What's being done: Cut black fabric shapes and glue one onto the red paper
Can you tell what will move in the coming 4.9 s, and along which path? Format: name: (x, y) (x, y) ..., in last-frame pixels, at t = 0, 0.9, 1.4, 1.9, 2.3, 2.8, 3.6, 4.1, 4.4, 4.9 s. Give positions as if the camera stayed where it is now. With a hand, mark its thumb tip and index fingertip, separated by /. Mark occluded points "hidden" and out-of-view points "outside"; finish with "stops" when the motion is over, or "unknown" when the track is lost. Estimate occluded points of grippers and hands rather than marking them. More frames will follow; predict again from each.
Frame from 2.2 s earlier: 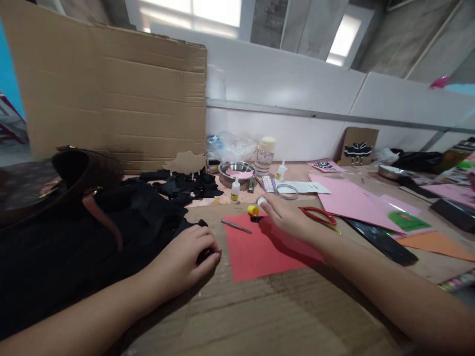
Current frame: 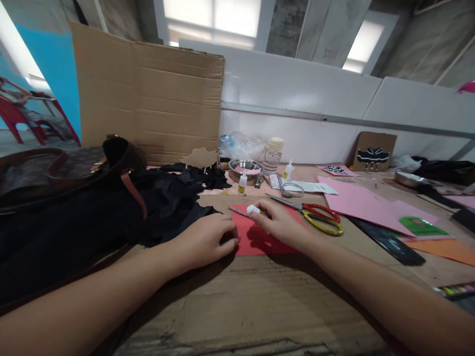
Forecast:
yellow glue stick with white tip: (258, 212) (254, 214) (253, 215) (251, 219) (251, 217) (252, 219) (259, 217) (257, 219) (260, 217) (258, 223)
left hand: (236, 240)/(236, 243) (237, 221)/(235, 227) (235, 214)/(234, 220) (236, 214)/(240, 215) (236, 218)/(244, 197) (238, 224)/(246, 197) (241, 229)/(245, 194) (243, 236)/(251, 199) stops
right hand: (249, 212)/(254, 218) (249, 213)/(252, 221) (246, 219)/(242, 217) (244, 224)/(240, 219) (245, 212)/(242, 221) (245, 212)/(246, 223) (253, 205)/(247, 210) (250, 210)/(246, 216) (253, 205)/(247, 212) (250, 209)/(250, 219)

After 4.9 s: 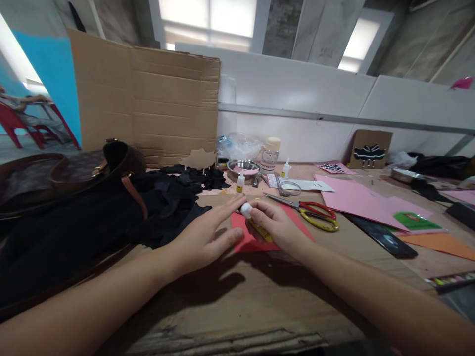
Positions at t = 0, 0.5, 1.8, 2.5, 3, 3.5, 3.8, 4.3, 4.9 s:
left hand: (243, 234)/(247, 199) (241, 232)/(248, 200) (244, 232)/(248, 205) (238, 216)/(246, 212) (235, 210)/(239, 212) (236, 214)/(246, 209) (234, 218)/(249, 209) (235, 221)/(244, 201) (237, 230)/(247, 201)
right hand: (246, 207)/(247, 217) (249, 204)/(244, 212) (247, 209)/(245, 216) (242, 216)/(240, 224) (240, 220)/(236, 225) (242, 213)/(241, 224) stops

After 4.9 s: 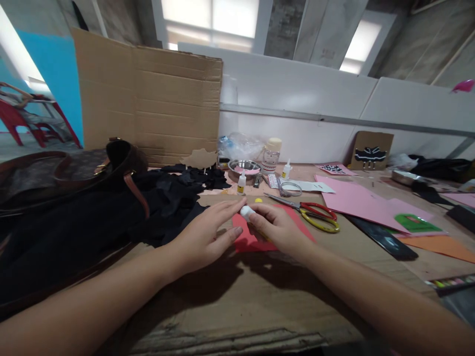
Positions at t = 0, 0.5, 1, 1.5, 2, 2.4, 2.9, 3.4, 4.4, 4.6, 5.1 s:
yellow glue stick with white tip: (252, 218) (253, 216) (256, 216) (254, 214) (252, 216) (254, 212) (252, 215) (254, 210) (253, 211) (252, 210) (254, 206)
left hand: (238, 230)/(248, 201) (239, 231)/(249, 202) (241, 232)/(247, 201) (242, 228)/(251, 203) (242, 233)/(248, 199) (242, 229)/(249, 201) (246, 232)/(251, 200) (245, 222)/(251, 200) (246, 223)/(250, 200) (245, 222)/(252, 200) (248, 227)/(255, 203)
right hand: (245, 213)/(244, 222) (247, 209)/(246, 220) (248, 207)/(243, 214) (247, 209)/(243, 216) (244, 212)/(242, 220) (247, 209)/(241, 211) (244, 211)/(241, 218) (248, 206)/(240, 207) (247, 209)/(241, 209) (246, 208)/(241, 209) (246, 207)/(248, 206)

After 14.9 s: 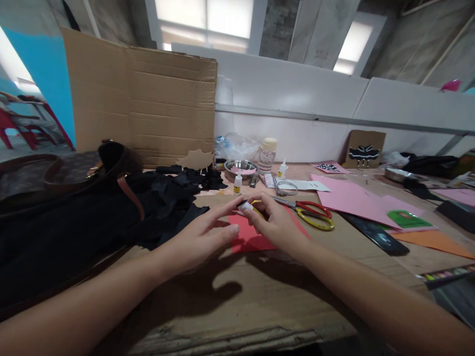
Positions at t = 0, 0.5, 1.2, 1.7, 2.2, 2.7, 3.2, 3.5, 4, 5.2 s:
yellow glue stick with white tip: (251, 207) (249, 209) (251, 207) (251, 210) (247, 213) (254, 202) (263, 193) (257, 206) (258, 204) (261, 200)
left hand: (242, 225)/(246, 197) (236, 214)/(248, 201) (236, 216)/(248, 202) (235, 215)/(247, 200) (234, 221)/(241, 209) (231, 224)/(237, 226) (238, 238)/(241, 242) (234, 230)/(238, 233) (233, 226)/(238, 222) (236, 230)/(238, 220)
right hand: (243, 209)/(243, 204) (242, 210)/(243, 207) (244, 207)/(245, 204) (242, 211)/(243, 206) (239, 215)/(241, 212) (247, 201)/(244, 200) (254, 192)/(259, 194) (255, 192)/(257, 206) (252, 194)/(256, 204) (249, 202)/(252, 206)

